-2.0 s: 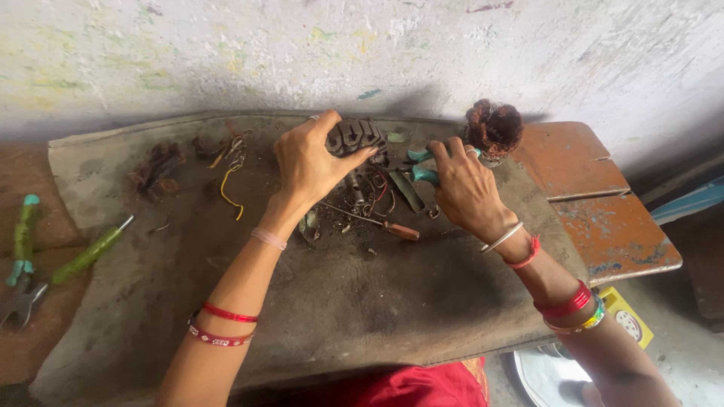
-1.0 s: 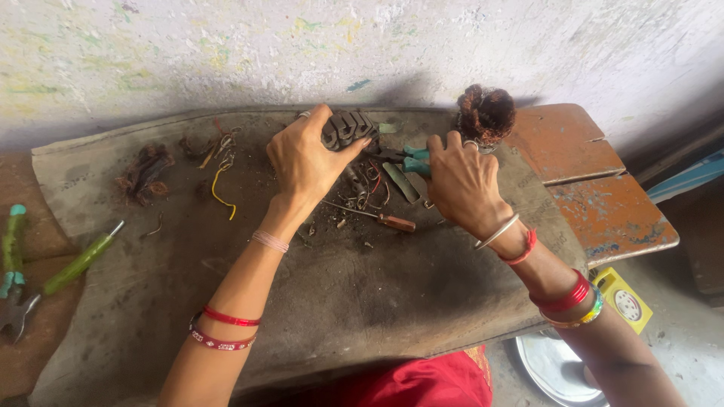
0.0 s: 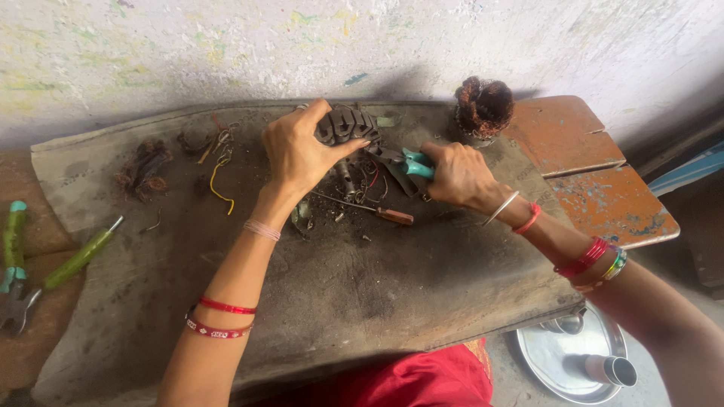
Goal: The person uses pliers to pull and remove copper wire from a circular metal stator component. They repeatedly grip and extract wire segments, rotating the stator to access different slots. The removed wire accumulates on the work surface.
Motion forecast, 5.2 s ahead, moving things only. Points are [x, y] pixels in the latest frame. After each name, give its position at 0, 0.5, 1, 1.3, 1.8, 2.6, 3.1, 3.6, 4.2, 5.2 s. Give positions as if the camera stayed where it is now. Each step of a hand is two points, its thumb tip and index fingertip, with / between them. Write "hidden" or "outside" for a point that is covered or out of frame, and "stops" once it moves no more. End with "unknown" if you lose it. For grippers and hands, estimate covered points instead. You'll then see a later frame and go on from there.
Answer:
right hand: [428, 164]/[428, 164] [423, 178]/[424, 184] [421, 173]/[431, 145] [431, 169]/[427, 143] [415, 172]/[431, 160] [420, 170]/[431, 161] [423, 179]/[421, 181] [424, 172]/[433, 182] [435, 166]/[427, 130] [424, 154]/[441, 146]

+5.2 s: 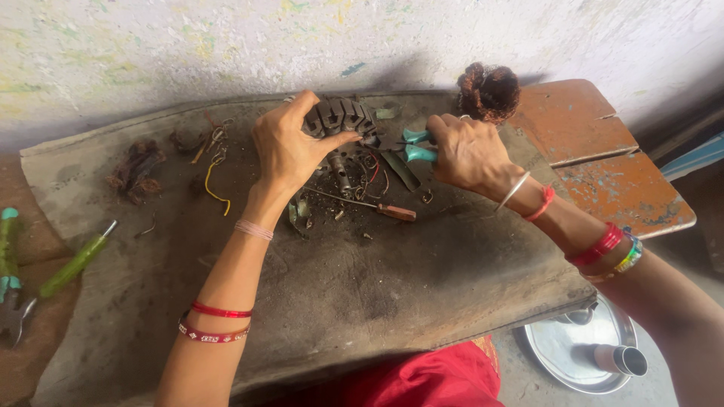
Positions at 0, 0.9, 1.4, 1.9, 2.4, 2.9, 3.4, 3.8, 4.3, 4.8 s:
round slotted metal stator: [338, 133] [336, 134] [333, 132] [326, 127] [324, 121] [318, 122] [321, 121] stops
teal-handled pliers: [417, 146] [416, 156] [413, 155] [428, 156] stops
left hand: [357, 136]/[320, 109] [354, 135]/[317, 108] [346, 126]/[311, 115] [339, 115]/[302, 103] [333, 108]/[303, 101] [331, 109]/[301, 106] [336, 109]/[301, 105] [336, 109]/[300, 113] [340, 110]/[303, 106] [341, 111]/[305, 109]
right hand: [422, 146]/[440, 137] [418, 163]/[413, 166] [414, 157]/[415, 148] [384, 122]/[387, 114] [351, 117]/[352, 104] [360, 113]/[356, 104] [348, 127]/[344, 108] [366, 115]/[358, 107] [357, 124]/[353, 107] [351, 140]/[361, 102]

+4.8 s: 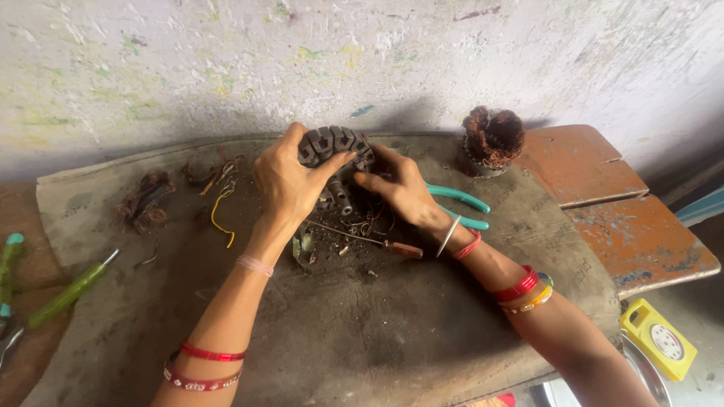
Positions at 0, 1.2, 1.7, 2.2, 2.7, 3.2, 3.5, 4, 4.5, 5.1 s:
left hand: [350, 151]/[315, 149] [365, 162]/[321, 128] [363, 155]/[323, 130] [366, 158]/[323, 131] [364, 166]/[324, 131] [362, 163]/[325, 132] [363, 163]/[327, 133] [363, 163]/[327, 133] [360, 152]/[327, 130] [370, 171]/[325, 132]
right hand: [360, 180]/[370, 143] [357, 190]/[365, 145] [365, 181]/[368, 146] [364, 170]/[363, 149] [363, 171]/[361, 150] [367, 165]/[364, 148] [367, 167]/[362, 151] [366, 167]/[362, 150] [370, 163]/[363, 149] [378, 155]/[368, 148]

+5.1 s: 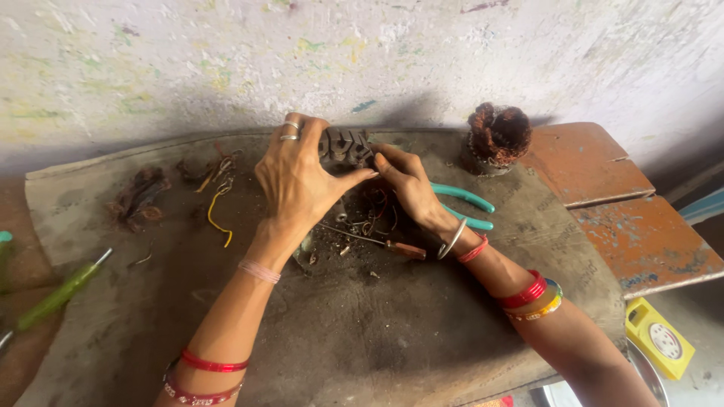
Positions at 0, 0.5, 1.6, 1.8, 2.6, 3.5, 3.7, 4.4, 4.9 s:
left hand: [369, 173]/[323, 131] [363, 157]/[323, 129] [362, 159]/[324, 127] [360, 160]/[325, 128] [359, 157]/[322, 126] [362, 158]/[329, 126] [362, 161]/[329, 126] stops
right hand: [378, 156]/[367, 148] [370, 167]/[365, 148] [368, 166]/[365, 146] [367, 169]/[367, 145] [367, 161]/[365, 143] [365, 188]/[370, 146] [354, 184]/[370, 143] [380, 149]/[369, 138] [417, 197]/[409, 166]

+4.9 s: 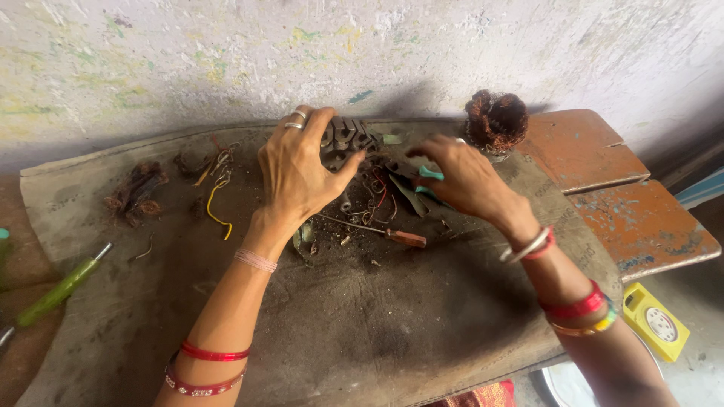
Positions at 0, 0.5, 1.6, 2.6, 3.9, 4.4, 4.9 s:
teal-handled pliers: [433, 181] [432, 185] [414, 171] [413, 172] [424, 175] [423, 176] [417, 169]
right hand: [417, 185]/[408, 155] [456, 200]/[450, 179] [425, 185]/[428, 158] [419, 175]/[426, 163] [430, 191]/[421, 191] [423, 191]/[417, 194] [442, 181]/[424, 152]

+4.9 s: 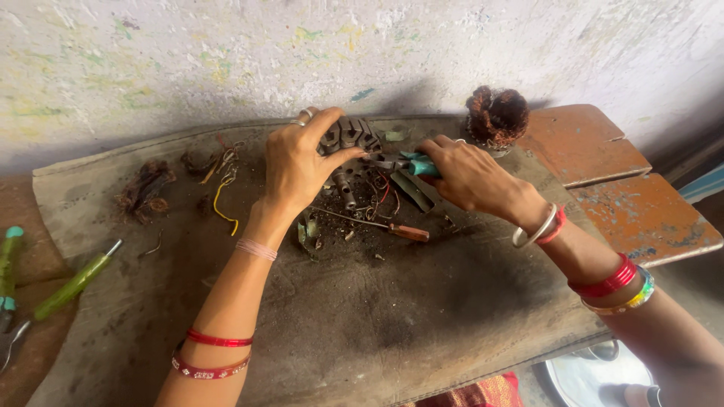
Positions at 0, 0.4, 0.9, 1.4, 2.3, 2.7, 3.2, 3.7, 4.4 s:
teal-handled pliers: [419, 164] [421, 158] [423, 162] [421, 167] [426, 186] [469, 174] [426, 166] [419, 165] [415, 167]
right hand: [443, 176]/[425, 148] [437, 170]/[433, 139] [435, 165]/[438, 148] [436, 165]/[434, 164] [424, 195]/[423, 202] [468, 185]/[477, 179] [450, 178]/[444, 155] [434, 180]/[436, 154] [423, 182]/[439, 159]

